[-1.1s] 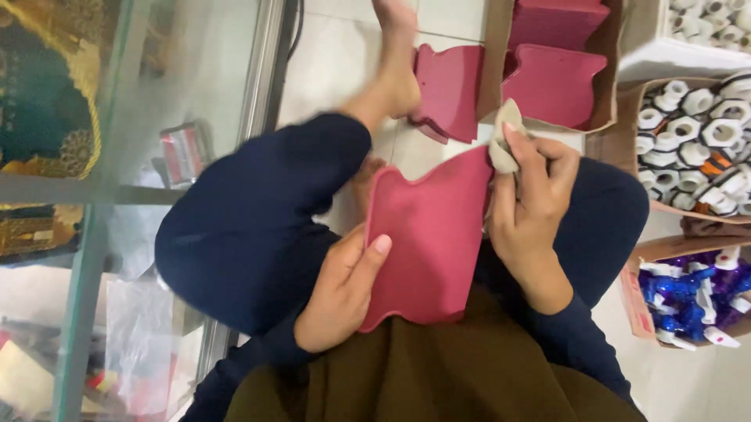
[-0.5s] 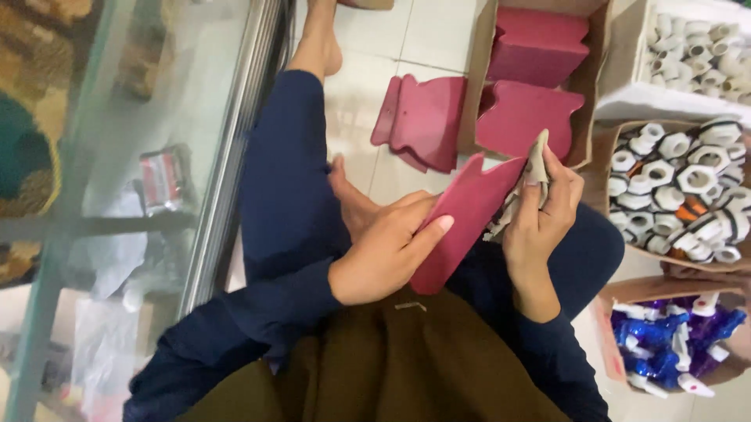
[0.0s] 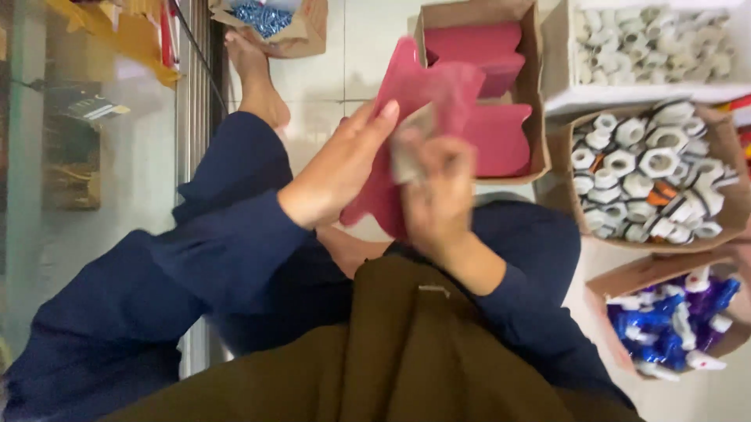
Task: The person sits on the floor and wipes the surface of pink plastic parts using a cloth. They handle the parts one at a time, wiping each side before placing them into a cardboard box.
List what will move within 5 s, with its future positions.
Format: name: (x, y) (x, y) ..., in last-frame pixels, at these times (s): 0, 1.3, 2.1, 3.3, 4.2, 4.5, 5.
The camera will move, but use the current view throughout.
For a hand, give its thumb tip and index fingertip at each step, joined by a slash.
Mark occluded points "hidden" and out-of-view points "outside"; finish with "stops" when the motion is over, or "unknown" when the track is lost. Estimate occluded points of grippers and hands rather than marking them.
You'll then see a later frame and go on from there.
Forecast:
pink plastic part: (408, 127) (383, 219) (375, 208) (370, 175) (375, 178) (365, 172) (387, 208)
beige cloth: (412, 141) (410, 161) (402, 154) (381, 184) (338, 220) (360, 250) (396, 148)
left hand: (414, 94)/(419, 87) (345, 203)/(366, 194) (334, 193)/(358, 187) (330, 187)/(348, 178) (329, 184)/(352, 177) (341, 192)/(341, 183) (377, 217)/(375, 185)
right hand: (422, 173)/(415, 141) (415, 178)/(409, 157) (404, 179)/(396, 153) (405, 199)/(390, 181) (345, 232)/(323, 221) (380, 253)/(359, 245) (415, 167)/(399, 150)

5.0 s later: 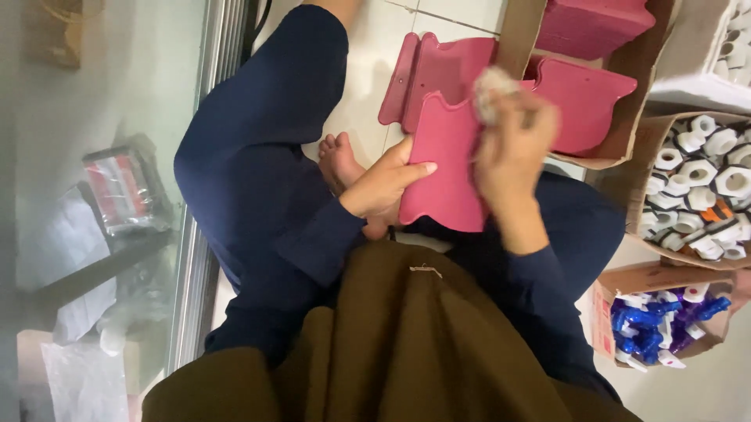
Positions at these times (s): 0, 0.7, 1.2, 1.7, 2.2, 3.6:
pink plastic part: (451, 162) (461, 115) (428, 121) (433, 129) (443, 127) (459, 133)
beige cloth: (493, 94) (543, 185) (542, 137) (477, 124) (483, 97) (422, 130)
left hand: (436, 169)/(443, 132) (407, 133)/(392, 103) (403, 121)/(407, 109) (433, 146)/(424, 128) (418, 140)/(433, 129) (407, 135)/(437, 139)
right hand: (506, 123)/(496, 98) (544, 165)/(538, 128) (512, 143)/(556, 103) (502, 137)/(532, 91) (437, 139)/(484, 90) (419, 156)/(412, 138)

